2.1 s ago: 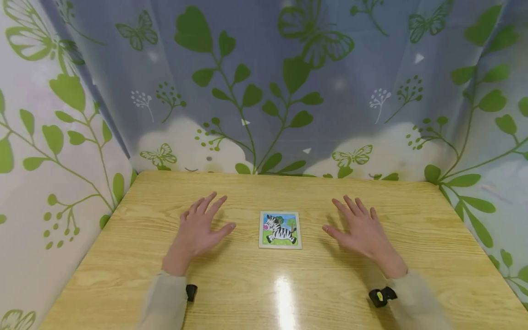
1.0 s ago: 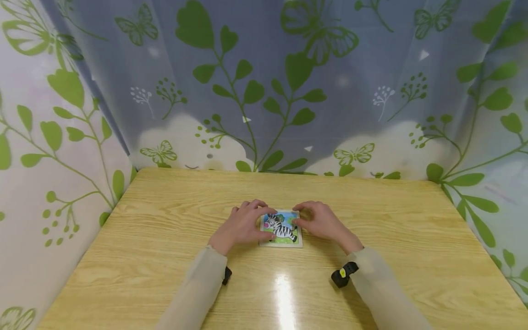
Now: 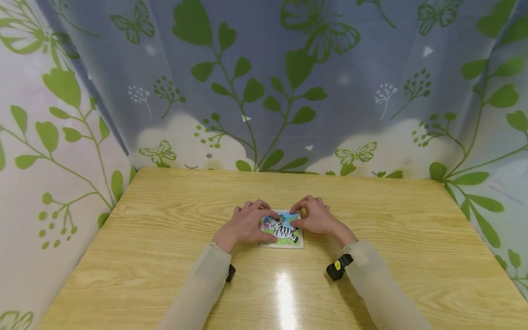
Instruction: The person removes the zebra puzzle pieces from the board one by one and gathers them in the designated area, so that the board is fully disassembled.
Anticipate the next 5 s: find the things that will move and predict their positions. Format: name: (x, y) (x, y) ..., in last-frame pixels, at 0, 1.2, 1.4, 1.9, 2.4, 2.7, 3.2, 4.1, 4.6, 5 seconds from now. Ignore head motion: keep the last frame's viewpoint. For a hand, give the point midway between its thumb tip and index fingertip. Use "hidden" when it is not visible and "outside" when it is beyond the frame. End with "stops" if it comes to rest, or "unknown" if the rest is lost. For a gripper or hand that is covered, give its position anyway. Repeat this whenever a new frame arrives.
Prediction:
blue sky and green tree puzzle piece: (294, 217) (293, 217) (293, 216) (294, 214) (294, 213) (307, 211) (333, 212) (338, 209) stops
right hand: (290, 217) (289, 214) (289, 214) (292, 212) (293, 211) (305, 207) (331, 206) (336, 204) (328, 209) (311, 219)

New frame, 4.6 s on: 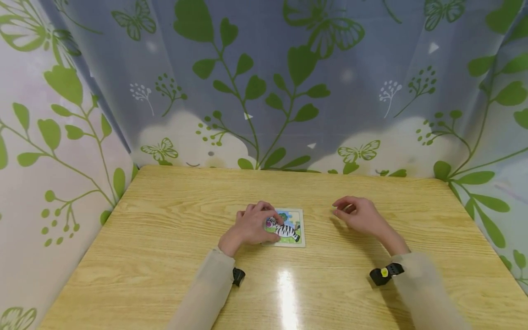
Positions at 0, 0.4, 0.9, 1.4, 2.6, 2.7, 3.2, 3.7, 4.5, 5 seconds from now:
zebra rump and tail puzzle piece: (295, 228) (295, 228) (295, 228) (295, 227) (294, 225) (294, 224) (297, 223) (319, 220) (355, 210) (360, 209)
right hand: (330, 208) (313, 218) (300, 224) (295, 225) (296, 222) (296, 221) (301, 217) (321, 215) (357, 205) (360, 203)

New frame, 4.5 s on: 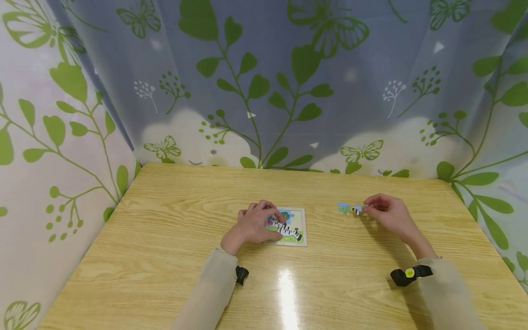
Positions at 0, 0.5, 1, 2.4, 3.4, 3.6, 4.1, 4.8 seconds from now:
zebra hind leg and grass puzzle piece: (298, 237) (298, 237) (298, 237) (298, 237) (299, 235) (299, 234) (301, 233) (325, 226)
right hand: (360, 205) (363, 203) (361, 202) (305, 226) (295, 231) (296, 231) (299, 227) (323, 220)

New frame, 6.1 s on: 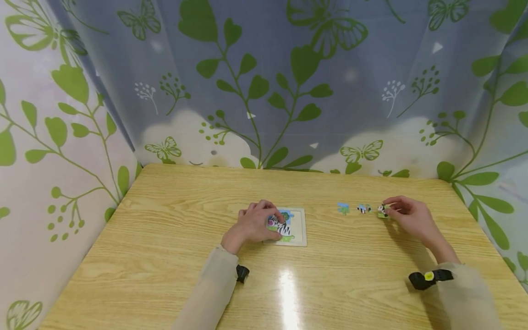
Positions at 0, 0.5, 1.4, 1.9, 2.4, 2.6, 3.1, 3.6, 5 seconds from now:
sky and zebra mane puzzle piece: (286, 215) (286, 215) (286, 215) (286, 215) (286, 215) (286, 215) (286, 215) (285, 215) (316, 214)
left hand: (282, 227) (282, 227) (278, 216) (279, 217) (279, 217) (278, 217) (278, 217) (279, 217) (276, 224)
right hand: (379, 204) (380, 203) (353, 204) (318, 209) (296, 214) (294, 215) (292, 215) (292, 214) (320, 213)

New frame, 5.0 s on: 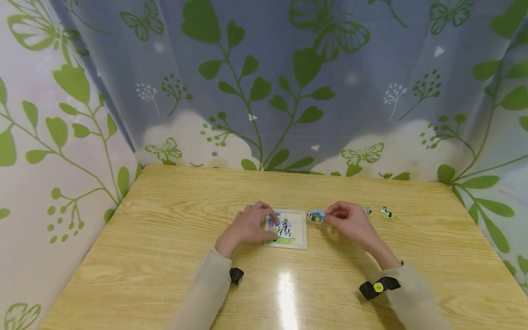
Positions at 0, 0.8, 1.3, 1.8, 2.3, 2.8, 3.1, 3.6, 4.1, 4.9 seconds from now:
sky and zebra mane puzzle piece: (317, 216) (345, 225) stops
right hand: (321, 215) (348, 222) (349, 223) (346, 220) (316, 220) (293, 222) (289, 223) stops

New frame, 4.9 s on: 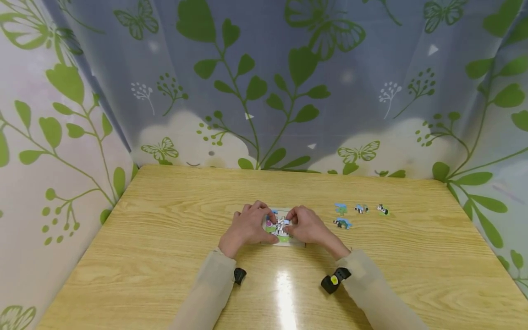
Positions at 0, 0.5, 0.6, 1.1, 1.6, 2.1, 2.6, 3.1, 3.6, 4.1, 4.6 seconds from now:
striped zebra torso puzzle piece: (282, 225) (282, 224) (284, 223) (306, 220) (339, 220) (362, 225) (367, 226) stops
right hand: (285, 222) (287, 220) (288, 219) (307, 216) (339, 217) (360, 220) (363, 220) (363, 219) (343, 216) (319, 220) (299, 224)

